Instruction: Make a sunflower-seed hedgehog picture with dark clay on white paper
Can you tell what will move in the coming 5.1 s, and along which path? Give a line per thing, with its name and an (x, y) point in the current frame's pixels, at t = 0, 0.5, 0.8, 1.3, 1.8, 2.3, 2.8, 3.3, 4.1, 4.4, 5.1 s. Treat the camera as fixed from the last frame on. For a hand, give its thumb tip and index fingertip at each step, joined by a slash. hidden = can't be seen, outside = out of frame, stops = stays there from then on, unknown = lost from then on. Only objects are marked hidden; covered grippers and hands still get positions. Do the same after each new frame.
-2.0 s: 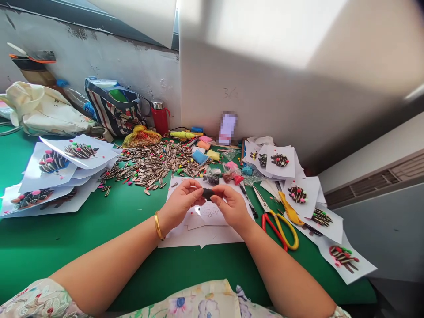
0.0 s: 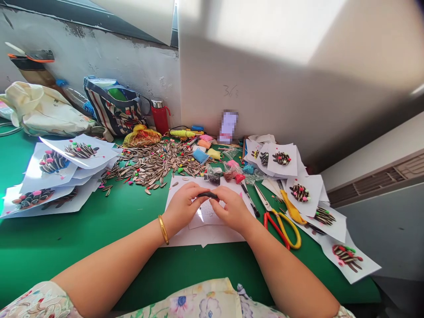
left hand: (207, 197)/(213, 193) (214, 204)/(218, 194) (211, 196)/(213, 196) (211, 194)/(213, 201) (206, 190)/(207, 197) (210, 195)/(210, 198) (212, 204)/(219, 199) (210, 198)/(212, 202) (214, 198)/(212, 198) (213, 200)/(211, 198) (211, 200)/(212, 203)
right hand: (210, 200)/(205, 197) (211, 196)/(207, 187) (214, 198)/(206, 186) (209, 202)/(205, 192) (211, 202)/(209, 184) (206, 207)/(207, 184) (211, 203)/(206, 196) (213, 204)/(204, 189) (207, 209)/(205, 189) (205, 211)/(203, 193) (211, 211)/(204, 189)

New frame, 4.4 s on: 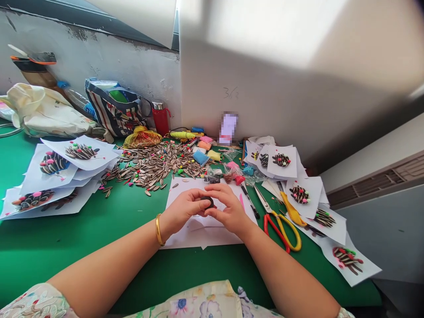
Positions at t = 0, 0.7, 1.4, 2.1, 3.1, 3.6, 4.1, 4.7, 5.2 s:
left hand: (213, 202)/(211, 199) (211, 201)/(212, 205) (212, 202)/(216, 200) (213, 203)/(219, 204) (212, 202)/(208, 211) (207, 192)/(209, 201) (209, 196)/(214, 205) (213, 200)/(215, 210) (213, 201)/(213, 204)
right hand: (205, 212)/(203, 195) (211, 213)/(204, 190) (210, 208)/(207, 198) (211, 204)/(210, 202) (207, 210)/(204, 192) (213, 206)/(206, 185) (212, 206)/(207, 194) (213, 203)/(211, 201) (210, 209)/(203, 196)

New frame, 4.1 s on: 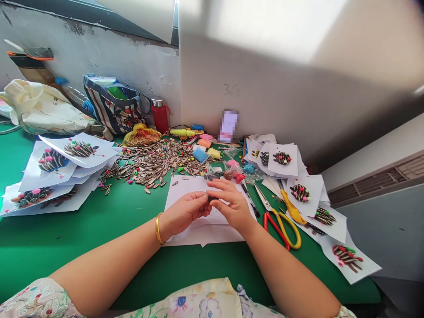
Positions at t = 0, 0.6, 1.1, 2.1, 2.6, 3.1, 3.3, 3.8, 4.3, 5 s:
right hand: (211, 204)/(206, 191) (213, 201)/(210, 198) (209, 207)/(202, 193) (209, 213)/(207, 183) (211, 203)/(204, 195) (212, 201)/(207, 197) (218, 197)/(207, 187) (211, 201)/(207, 194) stops

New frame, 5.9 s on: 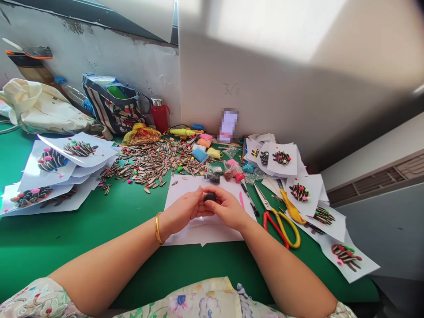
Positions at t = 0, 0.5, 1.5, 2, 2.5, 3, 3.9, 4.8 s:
left hand: (204, 187)/(217, 200) (210, 194)/(219, 194) (207, 193)/(211, 191) (208, 194)/(211, 188) (208, 194)/(210, 190) (209, 196)/(212, 188) (207, 198)/(213, 190) (207, 196)/(210, 195)
right hand: (206, 203)/(201, 192) (211, 197)/(205, 184) (206, 200)/(202, 193) (206, 200)/(202, 195) (206, 199)/(202, 197) (207, 199)/(202, 200) (209, 202)/(207, 206) (209, 201)/(204, 205)

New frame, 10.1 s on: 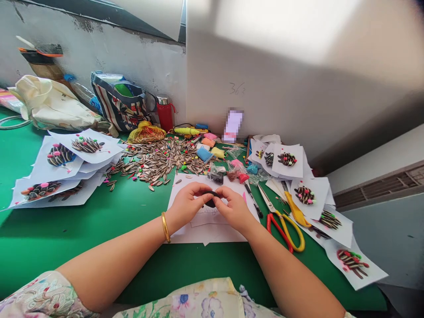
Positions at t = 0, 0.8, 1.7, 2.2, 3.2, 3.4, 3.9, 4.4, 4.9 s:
right hand: (215, 198)/(211, 198) (216, 197)/(212, 199) (214, 200)/(208, 199) (215, 198)/(211, 200) (213, 200)/(209, 201) (212, 201)/(209, 204) (216, 196)/(210, 200) (217, 195)/(213, 185) (217, 197)/(208, 190)

